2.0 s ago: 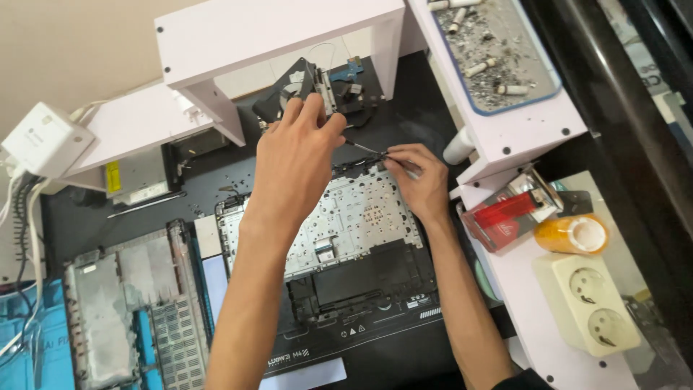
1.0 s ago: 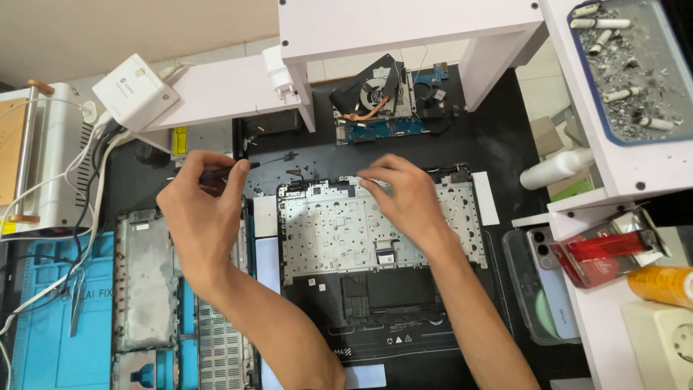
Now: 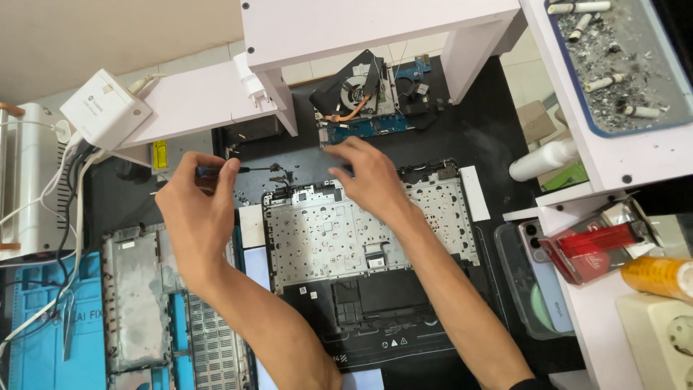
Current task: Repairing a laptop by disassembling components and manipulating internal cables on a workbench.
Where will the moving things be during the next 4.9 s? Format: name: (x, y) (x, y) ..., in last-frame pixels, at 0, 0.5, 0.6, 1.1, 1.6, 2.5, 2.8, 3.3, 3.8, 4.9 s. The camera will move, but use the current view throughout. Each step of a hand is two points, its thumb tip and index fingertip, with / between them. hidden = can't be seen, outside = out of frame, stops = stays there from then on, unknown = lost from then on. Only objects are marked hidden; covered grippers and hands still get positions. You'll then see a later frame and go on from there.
blue-capped black precision screwdriver: (236, 170) (336, 166) (364, 172) (384, 169) (394, 171) (423, 163) (436, 152) (445, 144) (463, 151) (464, 152)
left hand: (235, 162)/(221, 166) (325, 155)/(316, 156) (355, 159)/(344, 159) (379, 158)/(367, 157) (387, 160)/(376, 161) (421, 155)/(405, 155) (440, 147)/(422, 144) (456, 135)/(436, 137) (477, 146)/(458, 143) (475, 143)/(458, 142)
right hand: (331, 172)/(326, 150) (424, 192)/(423, 164) (430, 197)/(427, 173) (435, 192)/(432, 183) (442, 188)/(438, 185) (458, 176)/(460, 169) (465, 171)/(468, 164) (476, 167)/(480, 147) (477, 161)/(476, 148) (475, 162)/(474, 148)

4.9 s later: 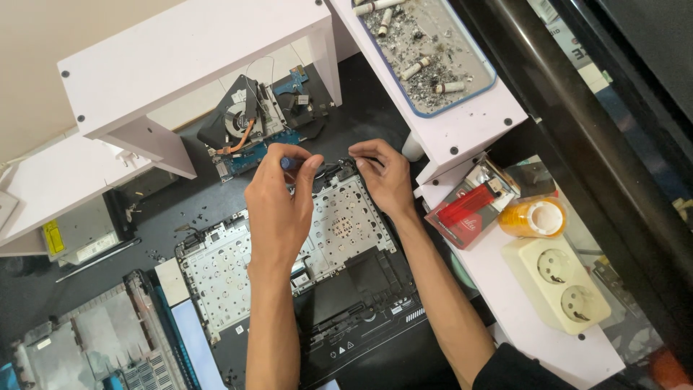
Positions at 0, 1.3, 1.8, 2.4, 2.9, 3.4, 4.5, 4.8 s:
blue-capped black precision screwdriver: (311, 166) (312, 165) (311, 162) (333, 133) (346, 138) (351, 137) (317, 146) (269, 155)
left hand: (316, 155)/(303, 158) (319, 157)/(305, 158) (314, 152)/(303, 150) (326, 151)/(337, 132) (342, 152)/(341, 145) (338, 147)/(333, 140) (302, 149)/(307, 137) (266, 158)/(256, 154)
right hand: (359, 161)/(354, 149) (359, 163)/(354, 150) (356, 163)/(352, 149) (351, 172)/(348, 148) (350, 172)/(353, 150) (347, 171)/(354, 147) (347, 168)/(347, 160) (346, 168)/(344, 163)

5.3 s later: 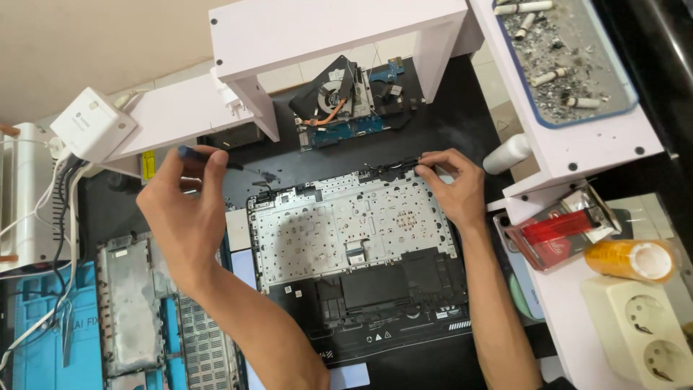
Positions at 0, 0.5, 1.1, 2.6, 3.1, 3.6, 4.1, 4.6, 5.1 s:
blue-capped black precision screwdriver: (225, 164) (228, 163) (210, 165) (211, 158) (203, 162) (303, 150) (374, 150) (393, 149) (388, 153)
left hand: (220, 152)/(211, 154) (224, 151)/(219, 157) (205, 153)/(201, 157) (210, 149)/(209, 151) (198, 150)/(195, 155) (294, 139)/(290, 139) (372, 140)/(364, 138) (396, 144)/(386, 138) (387, 143)/(376, 141)
right hand: (419, 169)/(423, 161) (409, 180)/(413, 169) (290, 172)/(286, 167) (286, 168)/(281, 164) (285, 174)/(277, 163) (370, 172)/(366, 157) (411, 178)/(409, 171) (426, 172)/(427, 171) (427, 181)/(426, 175)

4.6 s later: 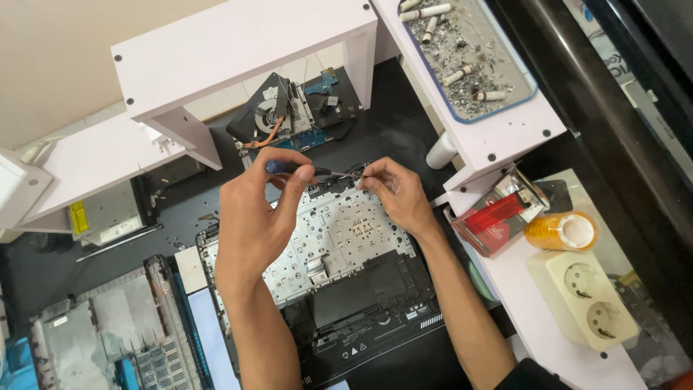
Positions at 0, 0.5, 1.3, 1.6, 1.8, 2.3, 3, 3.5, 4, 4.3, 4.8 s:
blue-capped black precision screwdriver: (312, 171) (309, 175) (303, 176) (306, 177) (313, 174) (328, 168) (353, 167) (338, 169) (287, 183) (154, 209) (92, 241)
left hand: (312, 166)/(304, 161) (304, 166)/(295, 165) (295, 168)/(287, 165) (294, 169)/(289, 165) (306, 168)/(297, 164) (329, 162)/(317, 159) (357, 161)/(345, 159) (335, 171)/(333, 157) (282, 182)/(272, 166) (138, 211)/(133, 203) (60, 242)/(61, 239)
right hand: (364, 182)/(365, 180) (366, 190)/(364, 184) (373, 189)/(376, 185) (377, 182)/(376, 183) (379, 179)/(378, 182) (394, 158)/(381, 156) (375, 176)/(376, 156) (373, 177)/(372, 157) (352, 190)/(351, 181) (314, 209)/(316, 202) (221, 205)/(216, 203)

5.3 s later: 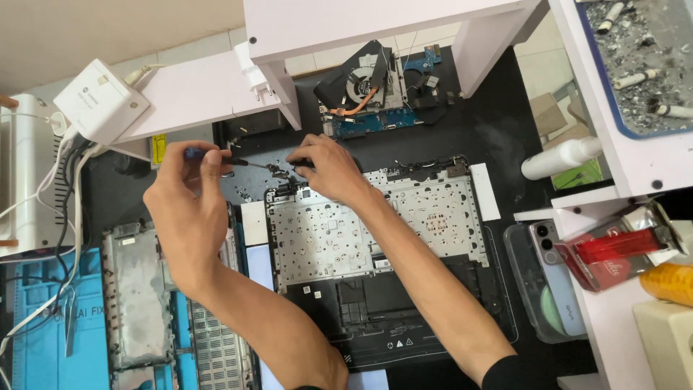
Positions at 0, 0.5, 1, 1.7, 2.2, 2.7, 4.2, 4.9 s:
blue-capped black precision screwdriver: (227, 160) (234, 160) (232, 159) (229, 156) (250, 152) (364, 156) (475, 138) (495, 156)
left hand: (212, 150)/(210, 152) (221, 148)/(219, 150) (219, 149)/(217, 151) (209, 147)/(208, 151) (228, 141)/(225, 143) (348, 145)/(344, 141) (481, 131)/(465, 125) (497, 154)/(487, 146)
right hand: (298, 171)/(290, 162) (301, 171)/(286, 169) (305, 168)/(287, 167) (295, 168)/(291, 162) (321, 164)/(322, 160) (411, 186)/(414, 176) (475, 176)/(475, 150) (473, 175)/(474, 151)

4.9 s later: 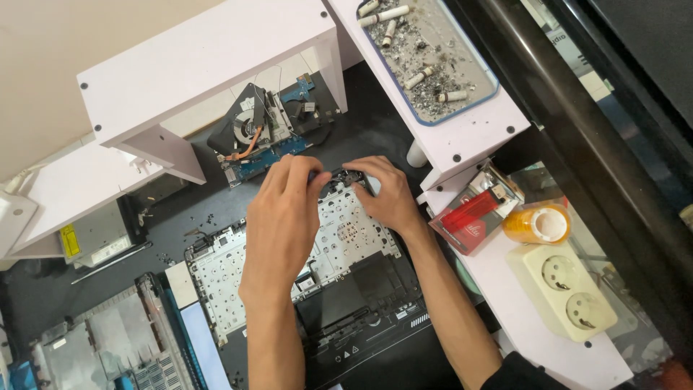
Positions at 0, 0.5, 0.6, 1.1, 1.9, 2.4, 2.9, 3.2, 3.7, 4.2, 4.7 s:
blue-capped black precision screwdriver: (323, 174) hidden hidden hidden hidden hidden (171, 206) (104, 237) (132, 231) (127, 224) (266, 176)
left hand: (323, 172)/(312, 169) (339, 178)/(348, 159) (326, 175)/(327, 160) (338, 184)/(345, 168) (318, 181)/(315, 174) (333, 174)/(330, 172) (182, 211)/(164, 205) (87, 232)/(90, 231) (117, 222)/(120, 223) (110, 217)/(114, 218) (241, 161)/(234, 160)
right hand: (355, 184)/(347, 164) (354, 182)/(354, 165) (355, 182)/(352, 164) (354, 183)/(355, 164) (355, 185)/(355, 166) (355, 186)/(354, 166) (353, 193)/(347, 172) (352, 193)/(346, 174) (351, 193)/(345, 174) (350, 193)/(345, 173) (342, 201)/(338, 178)

